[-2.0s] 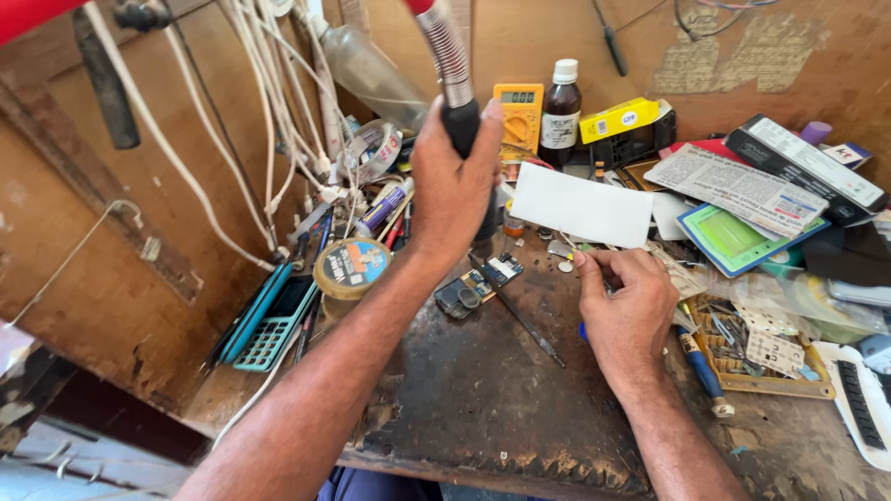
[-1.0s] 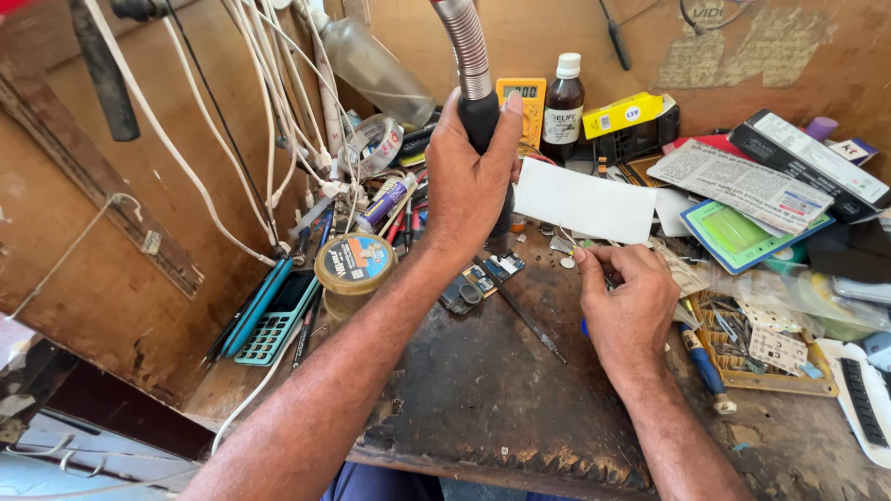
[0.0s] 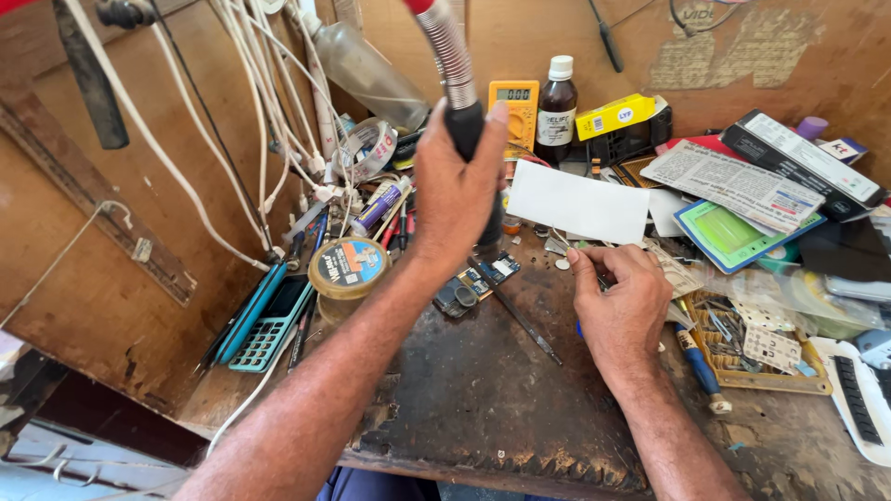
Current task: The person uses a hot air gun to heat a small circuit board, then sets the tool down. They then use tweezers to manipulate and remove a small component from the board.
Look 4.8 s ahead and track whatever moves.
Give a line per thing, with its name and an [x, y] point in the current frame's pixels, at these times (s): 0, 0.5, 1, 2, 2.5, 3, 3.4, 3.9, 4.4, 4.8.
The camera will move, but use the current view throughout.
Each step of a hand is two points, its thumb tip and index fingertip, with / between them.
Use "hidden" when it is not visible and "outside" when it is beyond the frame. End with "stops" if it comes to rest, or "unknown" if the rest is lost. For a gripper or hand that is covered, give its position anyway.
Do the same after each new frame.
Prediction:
hot air gun with black handle: [466, 135] [472, 130] [456, 133] [457, 126] [461, 132] [470, 129] [462, 127] [447, 133] [465, 125] [469, 124]
left hand: [503, 113]/[492, 130] [502, 109]/[488, 128] [492, 107]/[481, 129] [492, 104]/[479, 123] [497, 110]/[484, 128] [498, 107]/[485, 127] [491, 106]/[480, 125] [483, 103]/[473, 125] [493, 104]/[480, 122] [499, 101]/[485, 121]

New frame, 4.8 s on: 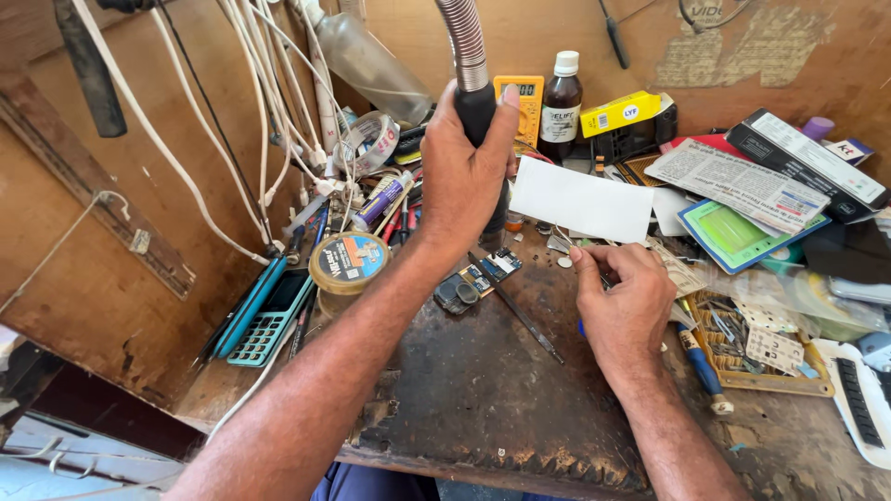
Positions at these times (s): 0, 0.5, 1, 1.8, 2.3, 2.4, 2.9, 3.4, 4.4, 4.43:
hot air gun with black handle: [477, 118] [462, 124] [489, 122] [501, 120] [482, 119] [495, 124] [501, 125] [479, 127] [464, 124] [463, 127]
left hand: [509, 96]/[494, 116] [503, 96]/[491, 118] [521, 102]/[508, 119] [528, 101]/[515, 122] [525, 95]/[509, 120] [534, 104]/[520, 121] [533, 104]/[519, 125] [523, 98]/[509, 125] [503, 101]/[491, 120] [506, 101]/[494, 120]

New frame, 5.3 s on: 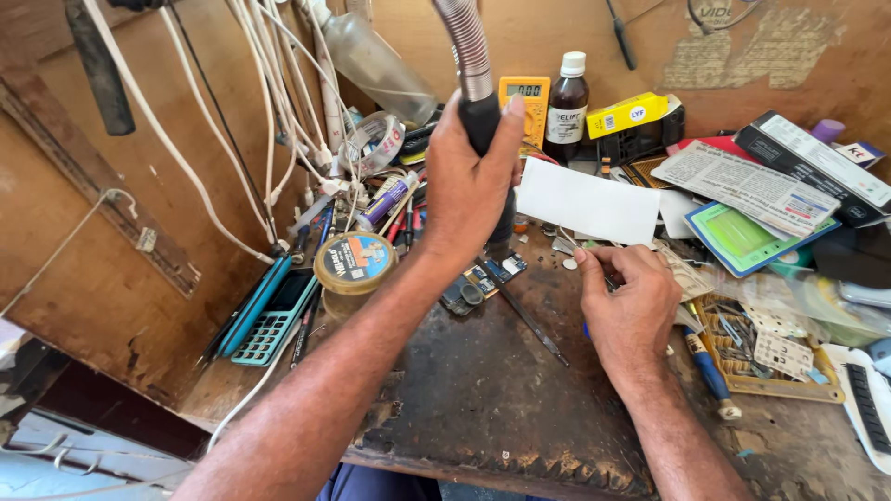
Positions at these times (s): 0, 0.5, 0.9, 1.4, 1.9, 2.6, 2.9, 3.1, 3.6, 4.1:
hot air gun with black handle: [483, 128] [471, 118] [467, 116] [467, 120] [480, 117] [480, 124] [464, 123] [470, 118] [464, 119] [479, 126]

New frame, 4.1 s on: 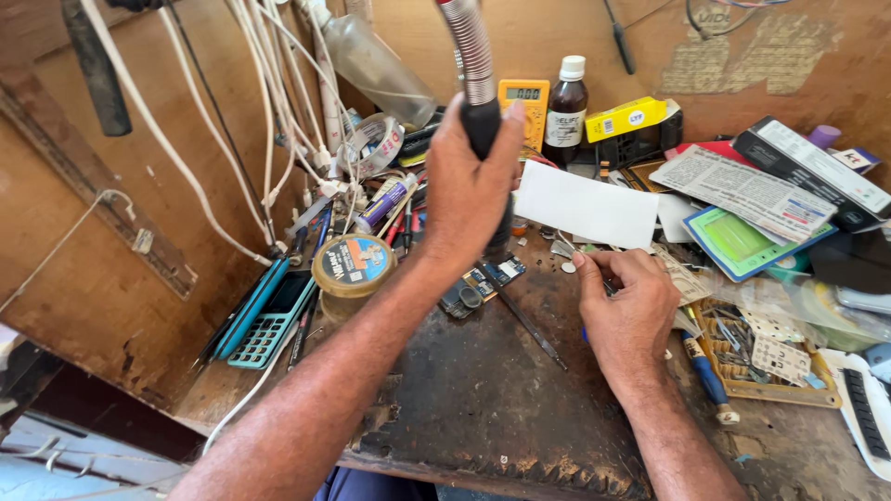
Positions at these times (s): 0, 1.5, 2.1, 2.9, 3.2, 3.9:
hot air gun with black handle: [483, 132] [484, 131] [477, 126] [470, 130] [469, 129] [464, 121]
left hand: [520, 109]/[504, 128] [519, 109]/[503, 129] [514, 103]/[501, 122] [508, 102]/[493, 126] stops

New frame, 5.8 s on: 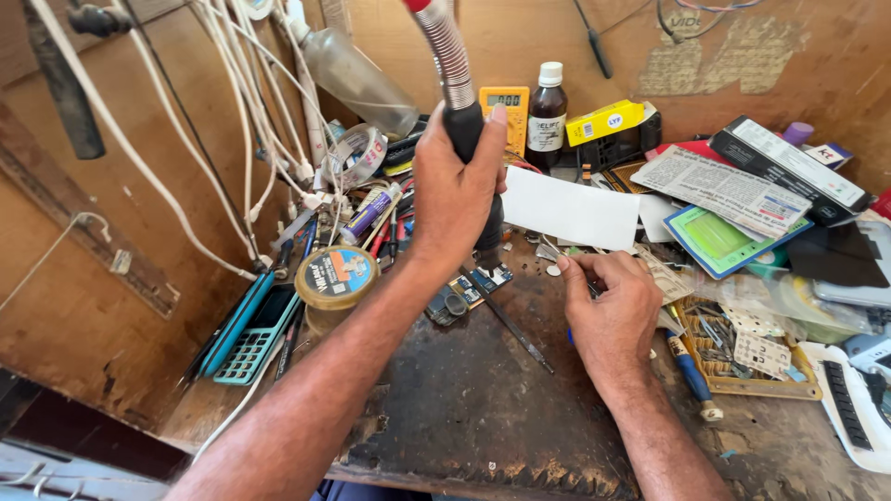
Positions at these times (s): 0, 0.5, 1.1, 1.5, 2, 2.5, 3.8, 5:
hot air gun with black handle: [466, 136] [484, 137] [468, 124] [465, 121] [474, 131] [488, 133] [458, 136] [469, 123]

